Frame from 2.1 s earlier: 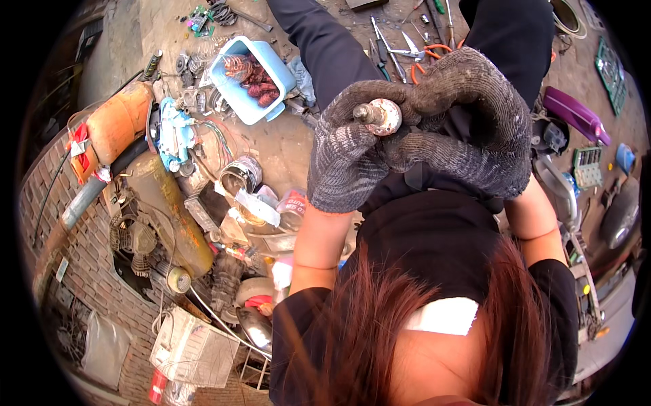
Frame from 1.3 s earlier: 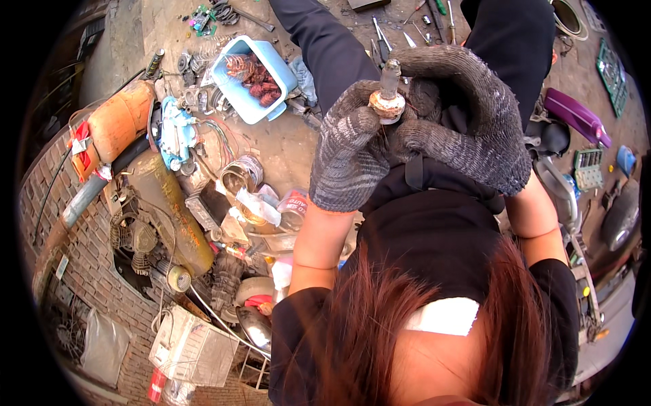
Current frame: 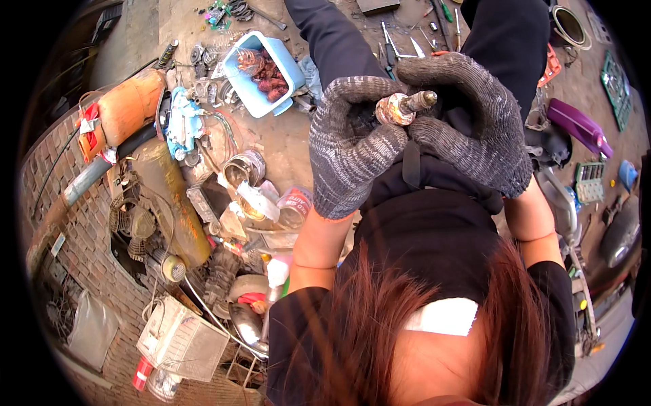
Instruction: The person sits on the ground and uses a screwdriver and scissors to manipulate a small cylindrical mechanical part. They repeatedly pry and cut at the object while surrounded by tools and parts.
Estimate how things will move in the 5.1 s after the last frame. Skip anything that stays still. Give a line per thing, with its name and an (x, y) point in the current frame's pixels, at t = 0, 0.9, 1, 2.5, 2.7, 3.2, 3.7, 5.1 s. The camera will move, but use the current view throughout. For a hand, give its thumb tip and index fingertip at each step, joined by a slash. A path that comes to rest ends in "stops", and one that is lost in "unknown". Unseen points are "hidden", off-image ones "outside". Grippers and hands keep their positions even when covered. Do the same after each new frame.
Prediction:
small cylindrical metal part: (401, 108) (435, 126) (433, 118) outside outside outside outside outside
green-handled screwdriver: (445, 9) (445, 9) (445, 9) (445, 9) (445, 9) (445, 9) (449, 13) outside
left hand: (406, 129)/(386, 89) (427, 143)/(402, 105) (426, 137)/(400, 98) outside outside outside outside outside
right hand: (420, 128)/(415, 70) (447, 130)/(442, 94) (446, 124)/(442, 89) outside outside (444, 16)/(452, 18) (440, 14)/(449, 21) outside

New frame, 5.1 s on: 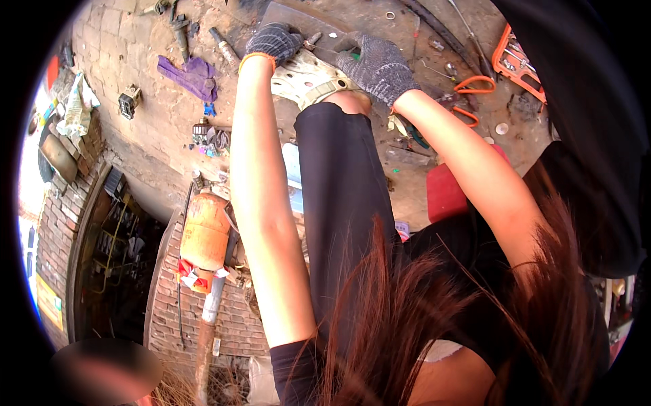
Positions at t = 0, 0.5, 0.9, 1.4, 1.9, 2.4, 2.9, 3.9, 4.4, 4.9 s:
green-handled screwdriver: (352, 56) (342, 67) (333, 78) (321, 93) (328, 76) (287, 74) (270, 46) (291, 39) (258, 56) (305, 82)
rusty hammer: (429, 19) (429, 19) (429, 19) (401, 0) outside (387, 13) (365, 13) (338, 31) (358, 11) (373, 11)
left hand: (300, 38)/(296, 37) (301, 38)/(298, 26) (343, 62)/(327, 37) (348, 76)/(336, 60) (354, 69)/(342, 56) (307, 59)/(301, 56) (292, 37)/(293, 41) (319, 40)/(307, 39) (291, 39)/(294, 42) (323, 67)/(316, 59)
right hand: (339, 59)/(345, 46) (332, 49)/(341, 36) (335, 52)/(344, 46) (408, 10)/outside (411, 9)/outside (385, 38)/(399, 24) (390, 39)/(367, 16) (363, 50)/(360, 39) (383, 44)/(355, 15) (393, 53)/(373, 22)

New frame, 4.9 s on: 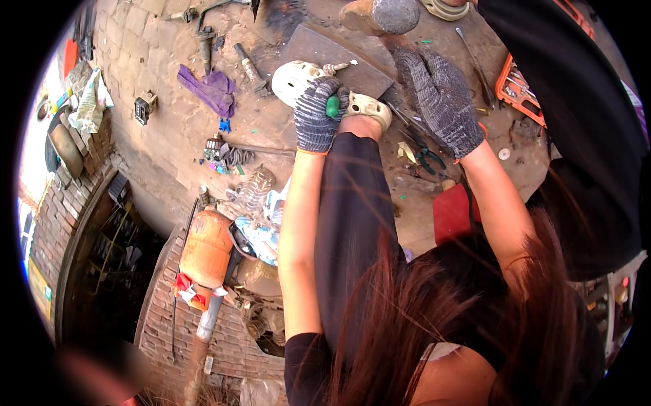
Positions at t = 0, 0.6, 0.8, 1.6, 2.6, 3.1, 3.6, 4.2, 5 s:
green-handled screwdriver: (333, 104) (335, 95) (324, 100) (325, 87) (293, 76) (286, 64) (296, 57) (286, 41) (301, 75)
rusty hammer: (397, 43) (386, 141) (387, 157) (362, 158) (407, 49) (412, 55) stops
left hand: (343, 93)/(337, 84) (340, 89)/(338, 80) (337, 87)/(331, 81) (331, 81)/(332, 75) (310, 63)/(317, 60) (307, 54)/(316, 53) (316, 52)/(319, 53) (304, 41)/(308, 41) (321, 68)/(317, 66)
right hand: (410, 81)/(395, 53) (378, 161)/(392, 135) (379, 172)/(392, 148) (355, 169)/(364, 132) (386, 76)/(389, 52) (353, 65)/(345, 54) (350, 65)/(343, 57) (350, 62)/(342, 55) (371, 71)/(374, 54)

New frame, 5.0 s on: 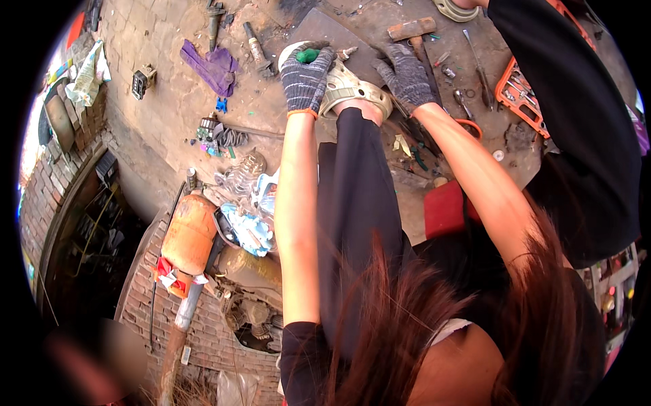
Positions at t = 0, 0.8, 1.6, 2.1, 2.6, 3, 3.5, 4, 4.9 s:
green-handled screwdriver: (310, 55) (316, 68) (324, 71) (318, 76) (296, 65) (317, 74) (327, 72) (325, 70) (314, 71)
rusty hammer: (420, 51) (420, 51) (420, 51) (420, 51) (420, 51) (421, 51) (436, 45) (329, 123) (410, 58)
left hand: (331, 50)/(327, 48) (333, 63)/(327, 60) (341, 62)/(330, 58) (336, 70)/(328, 64) (317, 58)/(318, 52) (336, 68)/(332, 61) (343, 67)/(338, 59) (335, 74)/(333, 65) (335, 64)/(330, 54)
right hand: (378, 60)/(383, 45) (354, 49)/(355, 42) (352, 50)/(353, 44) (353, 50)/(353, 42) (352, 45)/(350, 37) (416, 63)/(438, 53) (428, 61)/(442, 55) (347, 138)/(347, 111) (414, 65)/(425, 48)

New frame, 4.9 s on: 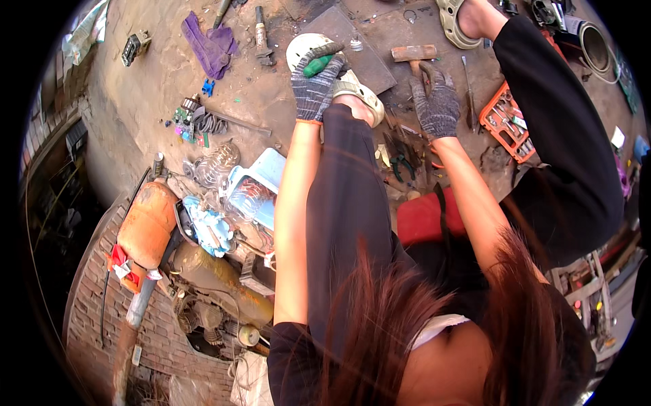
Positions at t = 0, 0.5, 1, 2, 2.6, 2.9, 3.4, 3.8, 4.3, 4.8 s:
small cylindrical metal part: (356, 44) (425, 57) (459, 61) (458, 45) (449, 45) (444, 48) (446, 63) (441, 67) (439, 62) hidden
green-handled screwdriver: (321, 63) (389, 92) (409, 98) (398, 110) (391, 94) (383, 92) (385, 101) (381, 99) (384, 93) (395, 93)
left hand: (345, 60)/(342, 50) (400, 110)/(397, 73) (403, 124)/(390, 97) (394, 131)/(386, 107) (381, 113)/(372, 83) (371, 110)/(363, 83) (383, 117)/(375, 95) (375, 114)/(369, 96) (380, 107)/(377, 94) (387, 111)/(385, 97)
right hand: (416, 78)/(428, 65) (433, 36)/(410, 38) (458, 40)/(432, 50) (488, 40)/(445, 15) (462, 32)/(434, 21) (451, 25)/(422, 28) (440, 40)/(429, 56) (438, 40)/(437, 61) (441, 31)/(439, 58) (458, 31)/(441, 61)

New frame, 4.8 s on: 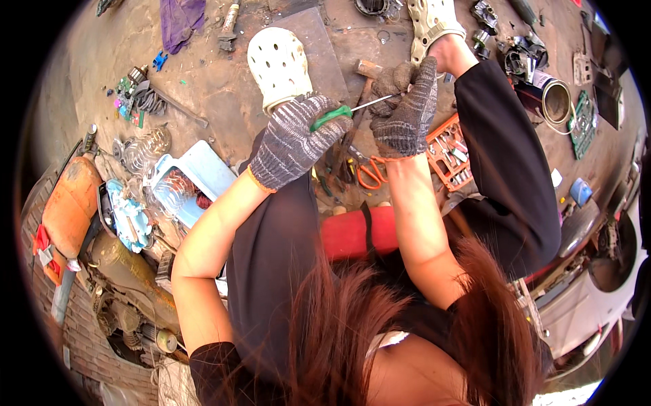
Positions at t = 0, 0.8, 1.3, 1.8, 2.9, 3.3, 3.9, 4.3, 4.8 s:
small cylindrical metal part: hidden hidden (355, 39) (366, 44) (234, 81) (227, 96) (238, 95) (260, 103) (274, 103)
green-handled screwdriver: (347, 111) (342, 110) (325, 87) (318, 90) (345, 151) (323, 179) (356, 81) stops
left hand: (336, 128)/(336, 113) (333, 117)/(339, 112) (316, 101)/(325, 93) (316, 106)/(309, 92) (214, 86)/(233, 73) (225, 107)/(235, 68) (235, 110)/(244, 77) (270, 112)/(272, 80) (280, 120)/(285, 85)
right hand: (426, 61)/(401, 87) (425, 52)/(403, 81) (366, 45)/(351, 30) (390, 44)/(357, 42) (344, 111)/(323, 118) (336, 146)/(327, 139) (374, 123)/(378, 117) (357, 86)/(359, 75) (354, 91)/(358, 77)

